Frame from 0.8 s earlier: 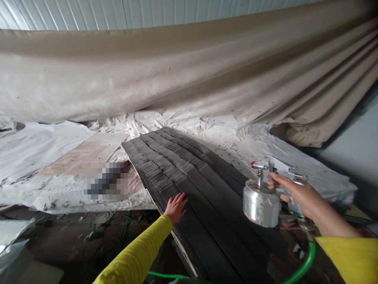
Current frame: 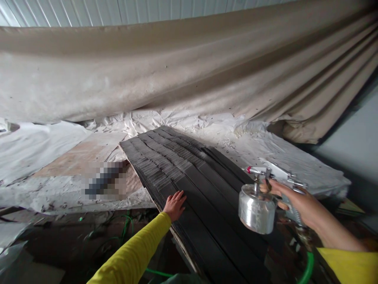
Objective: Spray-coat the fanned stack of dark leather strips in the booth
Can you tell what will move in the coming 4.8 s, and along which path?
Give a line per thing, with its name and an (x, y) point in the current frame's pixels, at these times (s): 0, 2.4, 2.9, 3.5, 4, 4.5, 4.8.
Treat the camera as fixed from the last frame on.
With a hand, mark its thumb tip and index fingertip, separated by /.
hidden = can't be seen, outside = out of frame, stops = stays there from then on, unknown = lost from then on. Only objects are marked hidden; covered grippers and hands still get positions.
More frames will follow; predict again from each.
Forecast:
metal spray gun with cup: hidden hidden hidden (253, 194) (242, 196) (249, 193) (252, 193)
left hand: (183, 209)/(187, 197) outside (273, 280)/outside (192, 214)/(184, 200) (191, 215)/(184, 202) (194, 210)/(187, 197) (198, 211)/(191, 198)

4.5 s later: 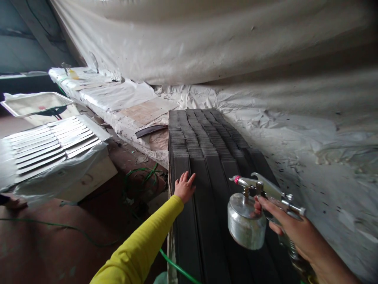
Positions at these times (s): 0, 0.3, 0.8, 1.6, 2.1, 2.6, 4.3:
metal spray gun with cup: (258, 208) (261, 211) (310, 216) (309, 214) (296, 205) (283, 198) outside
green air hose: (179, 269) (189, 276) outside outside outside outside outside
right hand: (260, 201)/(256, 199) (263, 203)/(256, 203) (315, 206)/(301, 203) (317, 203)/(295, 199) (298, 193)/(284, 193) (285, 185)/(272, 183) outside

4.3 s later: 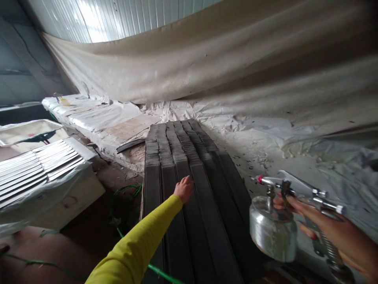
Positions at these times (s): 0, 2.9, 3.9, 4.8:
metal spray gun with cup: (286, 215) (260, 195) (246, 170) (260, 183)
green air hose: (162, 275) (133, 224) (272, 225) (296, 239)
left hand: (191, 193)/(193, 182) (203, 190)/(205, 178) stops
right hand: (287, 200)/(281, 199) (265, 190)/(261, 193) (247, 159)/(247, 164) (264, 170)/(261, 175)

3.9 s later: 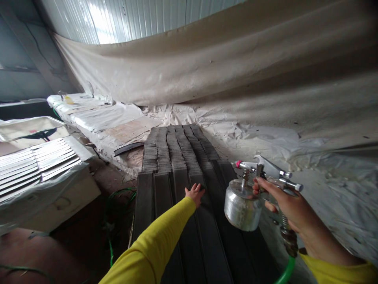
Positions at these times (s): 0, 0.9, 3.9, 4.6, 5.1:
metal spray gun with cup: (254, 192) (270, 209) (322, 244) (283, 233) (280, 228)
green air hose: (288, 271) outside hidden (138, 244) (135, 244)
left hand: (202, 204)/(206, 190) (202, 205)/(205, 190) (229, 211)/(227, 193) stops
right hand: (256, 180)/(254, 184) (275, 195)/(271, 197) (330, 238)/(309, 233) (287, 223)/(276, 223) unknown

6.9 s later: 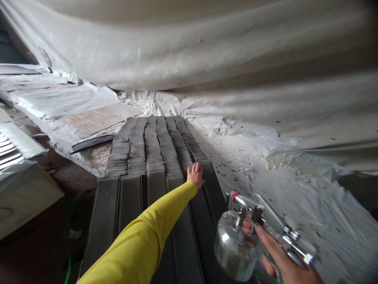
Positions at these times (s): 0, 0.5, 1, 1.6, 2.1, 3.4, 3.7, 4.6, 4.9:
metal spray gun with cup: (249, 234) (250, 234) (251, 234) (236, 219) (234, 199) (246, 209) (248, 218) (254, 207) (243, 189)
green air hose: (68, 267) outside outside outside (260, 283) outside outside outside outside
left hand: (205, 183)/(203, 169) (210, 219)/(211, 200) (201, 221)/(205, 204) (181, 221)/(185, 199) stops

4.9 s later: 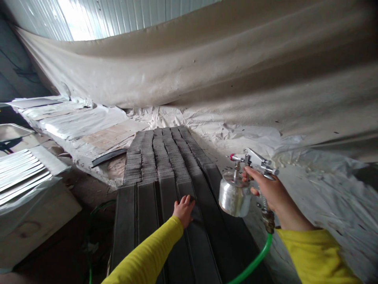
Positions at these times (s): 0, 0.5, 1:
metal spray gun with cup: (243, 184) (227, 176) (220, 178)
green air hose: (255, 263) (244, 246) (244, 246)
right hand: (244, 167)/(244, 171) (226, 159)/(226, 163) (219, 160)/(220, 164)

